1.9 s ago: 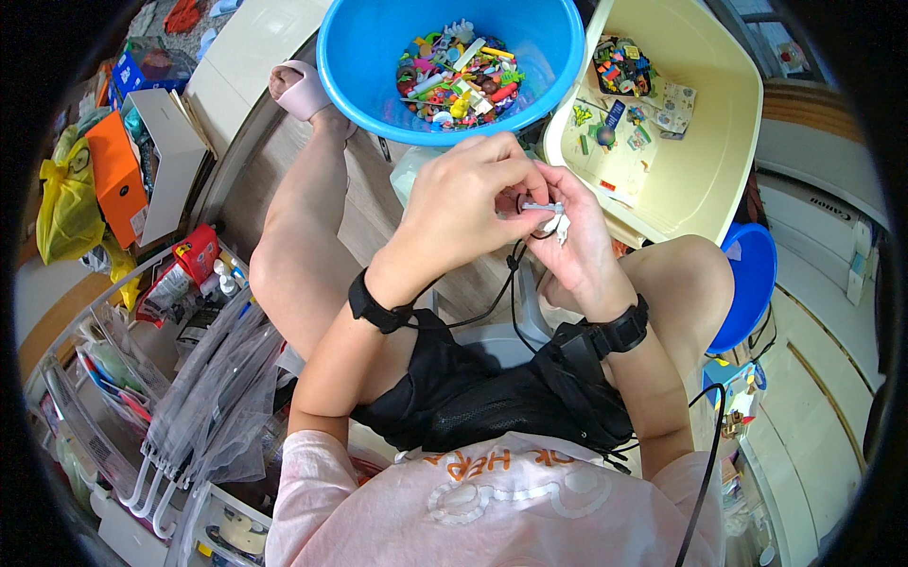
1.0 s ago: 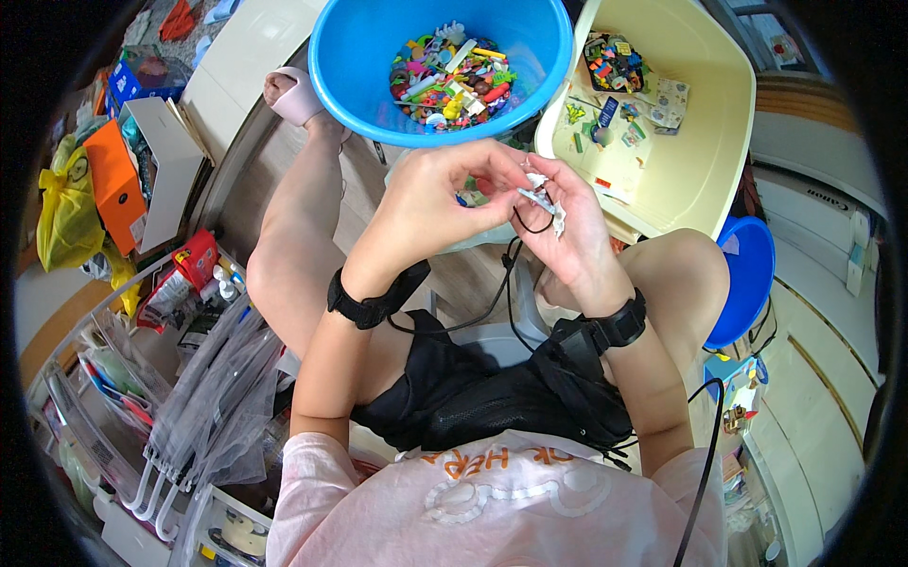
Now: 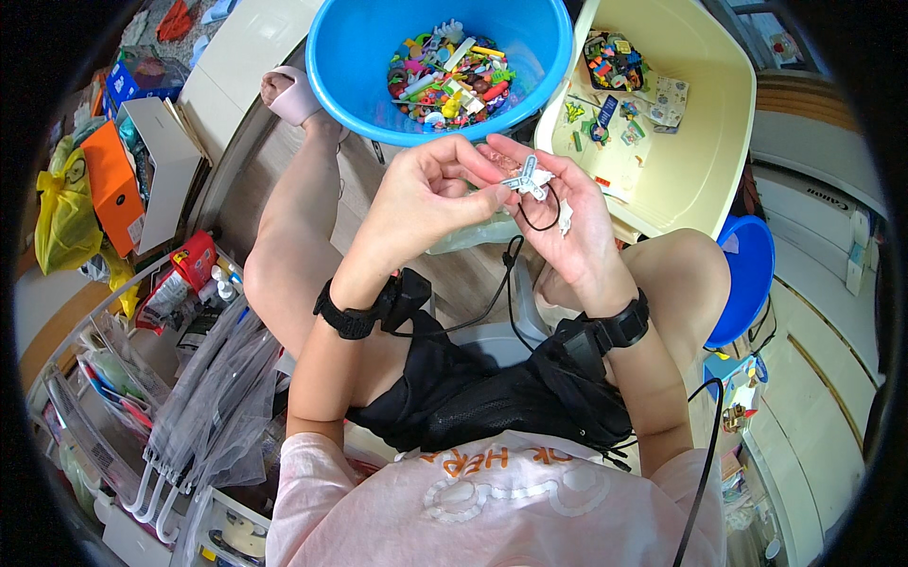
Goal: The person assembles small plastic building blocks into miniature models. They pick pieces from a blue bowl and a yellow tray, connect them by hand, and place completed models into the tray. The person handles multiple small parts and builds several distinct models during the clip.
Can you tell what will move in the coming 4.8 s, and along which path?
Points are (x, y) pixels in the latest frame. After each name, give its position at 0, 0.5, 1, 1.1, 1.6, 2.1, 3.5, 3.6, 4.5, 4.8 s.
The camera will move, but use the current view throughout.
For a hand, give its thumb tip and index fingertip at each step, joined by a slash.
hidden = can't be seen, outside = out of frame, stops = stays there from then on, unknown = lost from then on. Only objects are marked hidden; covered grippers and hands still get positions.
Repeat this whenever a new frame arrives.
gray three-armed plastic piece: (525, 180) (528, 183) (556, 237) (564, 245) (505, 172) (506, 178) (463, 169) (459, 168) (514, 185) (507, 204)
bunch of white scraps and black hair tie: (545, 203) (545, 203) (548, 195) (547, 195) (546, 197) (538, 198) (531, 201) (530, 200) (535, 210) (525, 182)
left hand: (502, 196)/(492, 182) (506, 199)/(496, 185) (519, 249)/(516, 245) (523, 257)/(521, 254) (486, 190)/(470, 186) (485, 193)/(470, 191) (448, 144)/(467, 154) (445, 137)/(466, 148) (500, 178)/(514, 170) (526, 242)/(543, 216)

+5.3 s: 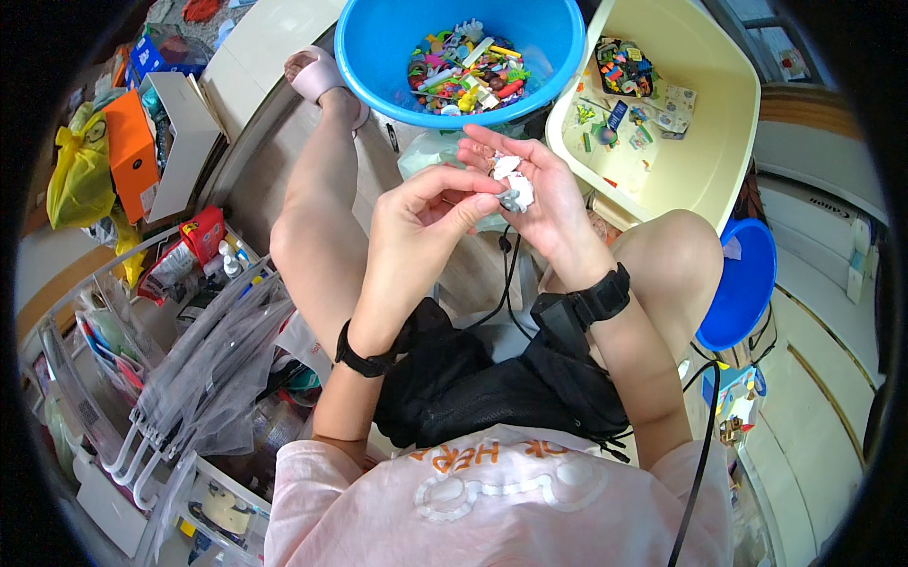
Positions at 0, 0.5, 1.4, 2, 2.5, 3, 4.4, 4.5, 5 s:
gray three-armed plastic piece: (508, 198) (545, 254) (557, 244) (554, 257) (561, 262) (579, 245) (574, 248) stops
bunch of white scraps and black hair tie: (512, 181) (518, 182) (530, 185) (532, 184) (531, 187) (540, 184) (531, 188) stops
left hand: (492, 200)/(492, 183) (534, 254)/(529, 251) (533, 262)/(541, 251) (540, 277)/(545, 267) (546, 281)/(549, 275) (566, 267)/(570, 248) (556, 262)/(554, 254) (553, 262)/(555, 253) (547, 258)/(555, 242)
right hand: (514, 140)/(467, 132) (520, 140)/(472, 126) (536, 145)/(491, 131) (538, 144)/(493, 129) (538, 146)/(490, 133) (547, 142)/(500, 125) (535, 149)/(487, 136) (536, 150)/(488, 137) (528, 150)/(484, 139)

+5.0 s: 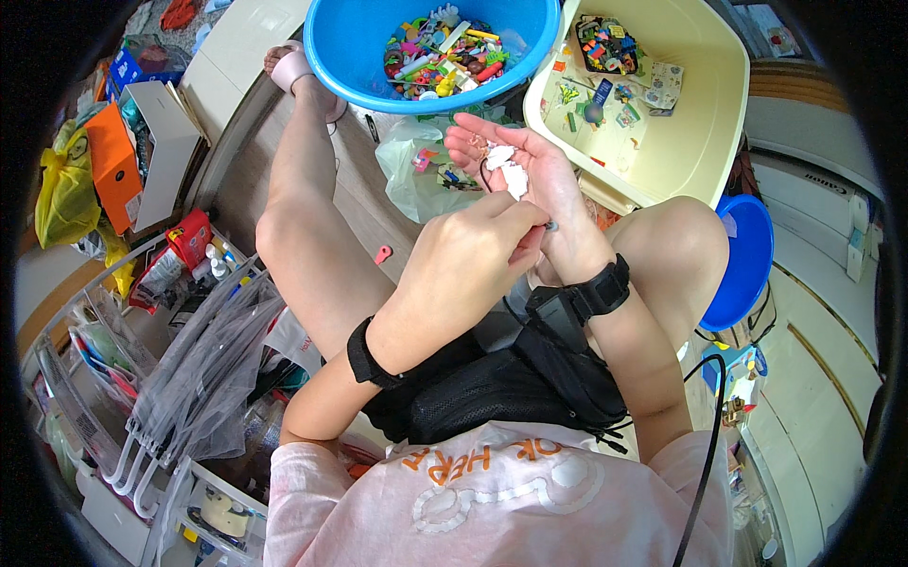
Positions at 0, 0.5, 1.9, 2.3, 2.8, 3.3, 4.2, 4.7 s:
left hand: (527, 240)/(534, 222) (537, 246)/(526, 232) (518, 247)/(529, 229) (519, 237)/(522, 223) (523, 238)/(527, 221) (525, 238)/(518, 233) (511, 228)/(517, 191) (522, 225)/(513, 181)

